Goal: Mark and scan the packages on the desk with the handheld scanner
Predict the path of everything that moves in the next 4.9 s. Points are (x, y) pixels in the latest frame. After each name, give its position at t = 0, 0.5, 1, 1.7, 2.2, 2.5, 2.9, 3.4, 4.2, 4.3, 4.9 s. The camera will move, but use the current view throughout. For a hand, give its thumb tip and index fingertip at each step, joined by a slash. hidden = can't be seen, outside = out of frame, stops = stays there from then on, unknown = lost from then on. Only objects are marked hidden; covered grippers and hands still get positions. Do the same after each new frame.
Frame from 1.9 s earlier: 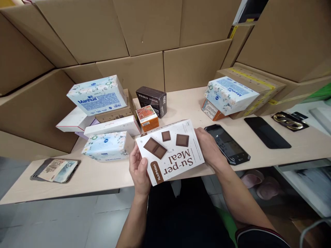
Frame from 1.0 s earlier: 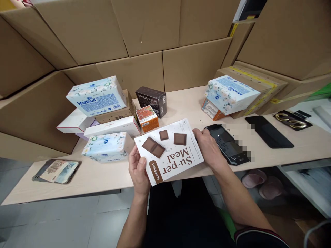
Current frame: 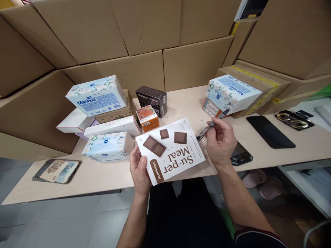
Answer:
black and clear pen: (212, 125) (220, 124) (216, 123) (218, 123) (219, 123) (230, 132) (218, 146) (213, 145) (207, 140) (203, 141) (195, 147)
black handheld scanner: (240, 153) (240, 153) (240, 153) (240, 153) (240, 153) (240, 153) (240, 153) (240, 153) (240, 153) (240, 153) (226, 140)
right hand: (211, 129)/(211, 119) (215, 128)/(221, 119) (212, 127)/(216, 118) (215, 124)/(223, 116) (214, 124)/(222, 117) (216, 128)/(211, 128) (194, 141)/(192, 137) (191, 141)/(188, 138) (207, 138)/(198, 127) (207, 142)/(195, 132) (212, 143)/(227, 126)

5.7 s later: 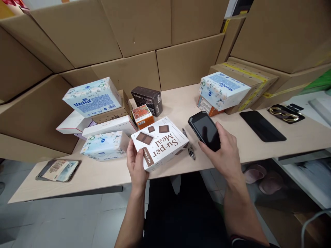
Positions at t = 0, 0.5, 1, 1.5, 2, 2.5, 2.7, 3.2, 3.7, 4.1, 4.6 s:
white Su-per Meal chocolate box: (159, 142) (150, 143) (146, 139) (146, 138) (145, 138) (147, 140) (157, 141) (160, 141) (161, 140) (160, 141) (157, 143)
black handheld scanner: (206, 133) (172, 139) (165, 141) (165, 141) (166, 143) (168, 143) (182, 138) (213, 136) (215, 140) stops
left hand: (140, 148)/(132, 139) (157, 161)/(155, 150) (157, 158)/(155, 145) (158, 157)/(156, 143) (158, 157)/(155, 145) (154, 159)/(153, 149) (154, 159)/(155, 150) (147, 155)/(139, 143) (146, 153)/(131, 141) (149, 154)/(135, 140) (128, 154)/(119, 137)
right hand: (200, 142)/(216, 122) (172, 151)/(181, 129) (165, 154)/(174, 135) (165, 154)/(174, 134) (165, 154)/(175, 133) (167, 153)/(177, 134) (176, 149)/(190, 129) (205, 142)/(220, 129) (194, 140)/(199, 127) (171, 150)/(174, 134) (174, 156)/(164, 143)

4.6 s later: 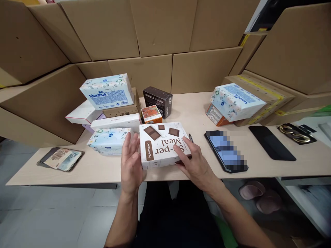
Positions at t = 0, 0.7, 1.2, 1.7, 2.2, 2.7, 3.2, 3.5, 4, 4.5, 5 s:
white Su-per Meal chocolate box: (164, 145) (202, 106) stops
black and clear pen: (191, 139) (191, 139) (191, 139) (191, 139) (191, 139) (191, 139) (191, 139) (191, 139) (191, 139) (191, 154) (205, 139)
small orange and green box: (151, 115) (151, 115) (151, 115) (153, 120) (163, 142) (163, 145) (165, 146) (167, 146) (166, 147) (167, 147) (168, 150)
left hand: (138, 152)/(130, 134) (162, 153)/(162, 146) (160, 153)/(161, 148) (156, 153)/(155, 144) (152, 151)/(148, 139) (150, 152)/(148, 146) (151, 152)/(151, 149) (155, 154)/(152, 148) (154, 155)/(148, 144) (175, 161)/(167, 146) (171, 163)/(170, 150)
right hand: (180, 160)/(174, 145) (206, 110)/(218, 96) (155, 124)/(159, 109) (151, 130)/(154, 118) (171, 152)/(173, 128) (176, 157)/(171, 133) (176, 148)/(174, 135) (178, 144)/(173, 134) (185, 136)/(183, 136) (188, 141)/(184, 141) (202, 133)/(206, 126)

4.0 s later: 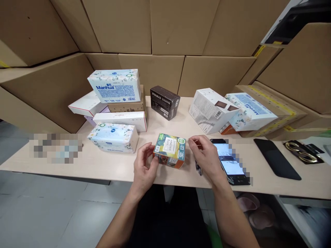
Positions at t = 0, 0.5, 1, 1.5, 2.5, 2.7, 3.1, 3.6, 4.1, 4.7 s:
black and clear pen: (198, 165) (193, 160) (214, 147) (208, 138) (194, 140) (194, 140) (193, 140) (206, 135) (191, 147) (189, 149)
left hand: (155, 156)/(151, 144) (177, 165)/(171, 149) (173, 167)/(173, 153) (167, 165)/(173, 161) (169, 160)/(172, 157) stops
right hand: (190, 140)/(188, 140) (191, 146)/(186, 145) (210, 140)/(215, 133) (190, 134)/(189, 137) (177, 138)/(177, 142) (178, 138)/(177, 142) (177, 138)/(176, 142) (192, 138)/(193, 141) (188, 149)/(192, 148) (216, 168)/(240, 157)

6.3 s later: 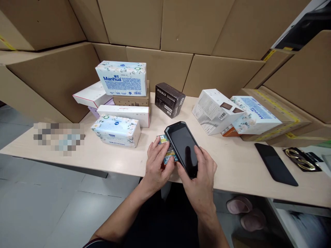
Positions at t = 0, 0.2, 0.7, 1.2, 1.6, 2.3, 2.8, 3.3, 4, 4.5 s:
black handheld scanner: (184, 148) (184, 148) (184, 148) (185, 149) (185, 149) (195, 152) (228, 160) (230, 161) (235, 165) (235, 165)
small orange and green box: (167, 149) (167, 149) (167, 150) (167, 150) (167, 150) (172, 150) (174, 149) (173, 148) (170, 147) (196, 119)
left hand: (171, 158)/(171, 142) (171, 158)/(172, 143) (170, 157)/(173, 143) (170, 157)/(171, 142) (171, 156)/(170, 142) (170, 157)/(170, 142) (171, 157)/(165, 140) (172, 162)/(158, 134) (171, 161)/(152, 135) (164, 156)/(153, 137)
right hand: (178, 162)/(194, 145) (178, 162)/(194, 145) (179, 162)/(194, 145) (178, 162)/(195, 145) (178, 162)/(195, 145) (187, 162)/(207, 146) (219, 167)/(238, 156) unknown

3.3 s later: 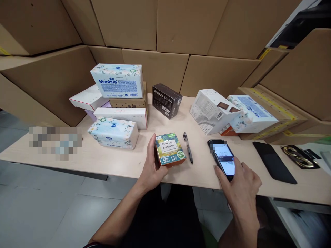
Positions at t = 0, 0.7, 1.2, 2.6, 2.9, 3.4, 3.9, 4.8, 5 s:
black and clear pen: (188, 147) (188, 147) (188, 147) (188, 147) (188, 147) (191, 155) (197, 147) (212, 129) (208, 130)
small orange and green box: (170, 149) (167, 149) (194, 120) (197, 120) stops
dark brown wrapped box: (167, 101) (167, 101) (167, 101) (168, 147) (166, 143) (166, 143) (168, 143) (176, 149) (174, 146)
left hand: (170, 163)/(155, 135) (168, 162)/(149, 137) (161, 157)/(150, 139) (142, 152)/(136, 140) (145, 151)/(139, 139) (152, 154)/(148, 143) (156, 160)/(143, 140) (161, 164)/(146, 149) (159, 163)/(146, 147)

